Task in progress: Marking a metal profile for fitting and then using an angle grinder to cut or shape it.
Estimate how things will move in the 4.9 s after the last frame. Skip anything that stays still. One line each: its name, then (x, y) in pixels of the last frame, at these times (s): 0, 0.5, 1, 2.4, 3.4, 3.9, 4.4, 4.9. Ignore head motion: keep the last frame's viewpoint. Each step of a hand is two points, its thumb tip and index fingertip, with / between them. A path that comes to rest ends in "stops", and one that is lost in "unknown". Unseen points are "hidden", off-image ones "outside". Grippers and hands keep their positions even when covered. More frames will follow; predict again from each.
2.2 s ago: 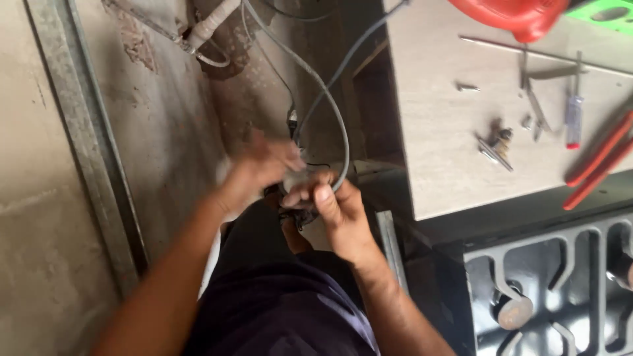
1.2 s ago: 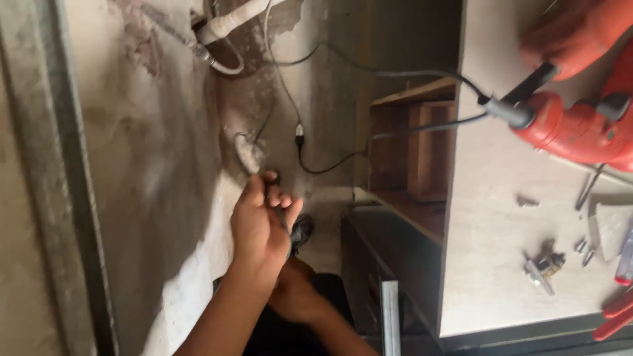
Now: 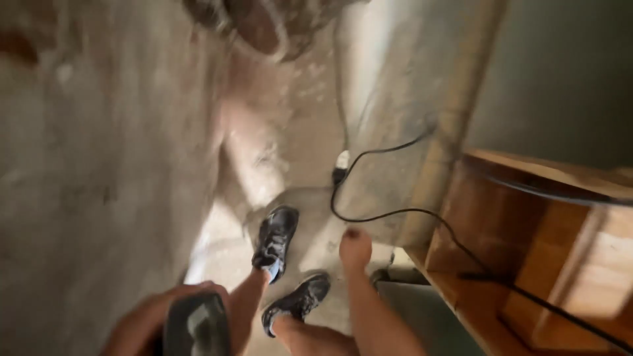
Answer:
extension cord with white socket: (342, 160) (338, 157) (361, 324) outside outside outside outside hidden
black drill cord with plug: (196, 321) (247, 222) (365, 270) outside outside outside outside hidden
dark grinder cord with plug: (338, 177) (336, 174) (350, 327) (488, 195) (488, 195) (488, 195) hidden hidden
left hand: (256, 299)/(233, 294) (269, 230)/(269, 240) (393, 291)/(382, 332) outside outside outside outside unknown
right hand: (349, 240)/(346, 233) (334, 189)/(336, 193) outside unknown

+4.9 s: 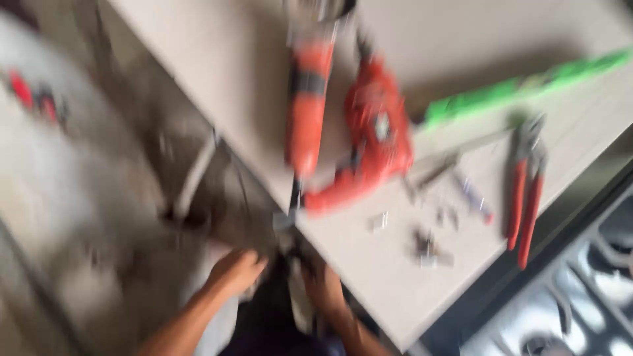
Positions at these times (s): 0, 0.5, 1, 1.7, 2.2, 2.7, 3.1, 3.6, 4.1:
red electric drill: (376, 133) (376, 133) (387, 137) (242, 23) hidden hidden hidden hidden hidden
red angle grinder: (311, 84) (311, 84) (311, 84) (312, 76) (353, 147) outside outside outside outside
left hand: (264, 246)/(267, 255) (291, 166)/(280, 134) (374, 159)/(339, 143) (249, 88)/(232, 53) unknown
right hand: (302, 270)/(304, 249) (323, 239)/(325, 216) (361, 162)/(356, 178) (283, 80)/(315, 53) (361, 201)/(360, 135) outside outside outside outside

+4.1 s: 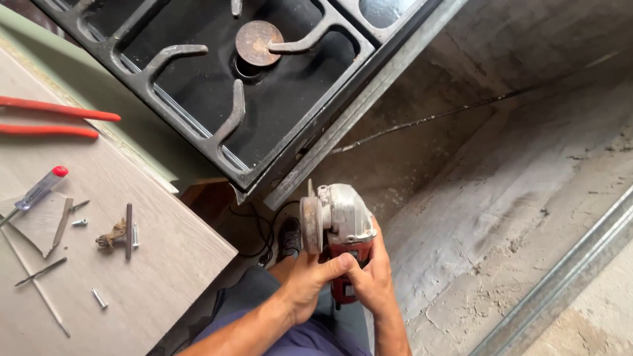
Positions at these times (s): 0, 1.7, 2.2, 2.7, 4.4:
red angle grinder: (341, 237) hidden hidden hidden (101, 299)
dark grinder cord with plug: hidden (358, 247) (289, 269) outside hidden
left hand: (350, 258)/(351, 233) (353, 265)/(352, 261) (277, 267)/(284, 271) outside/(162, 353) (224, 339)/(251, 334)

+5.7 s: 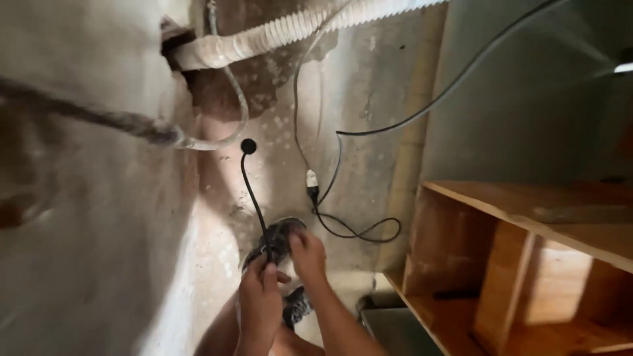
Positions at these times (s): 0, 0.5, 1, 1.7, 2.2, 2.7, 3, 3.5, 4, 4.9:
extension cord with white socket: (312, 179) (301, 189) (320, 319) outside outside hidden hidden hidden hidden hidden
black drill cord with plug: (314, 194) (307, 205) (311, 311) (371, 113) stops
dark grinder cord with plug: (248, 147) (288, 190) (276, 157) (384, 322) outside hidden hidden hidden hidden hidden
left hand: (267, 263)/(272, 258) (271, 235)/(272, 230) (320, 262)/(310, 293) outside outside unknown
right hand: (294, 235)/(292, 235) (296, 206)/(304, 206) outside (427, 270)/(399, 280) outside unknown

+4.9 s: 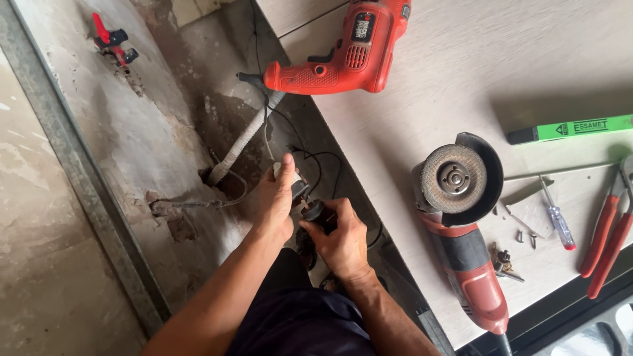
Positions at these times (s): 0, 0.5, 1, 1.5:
extension cord with white socket: (293, 182) (287, 176) (288, 183) (301, 193)
dark grinder cord with plug: (314, 211) (310, 206) (304, 202) (323, 221)
left hand: (290, 154)/(292, 170) (297, 154)/(299, 171) (286, 163)/(288, 173) (321, 177)/(317, 184)
right hand: (299, 224)/(324, 207) (298, 216)/(320, 200) (297, 219)/(309, 202) (306, 234)/(326, 209)

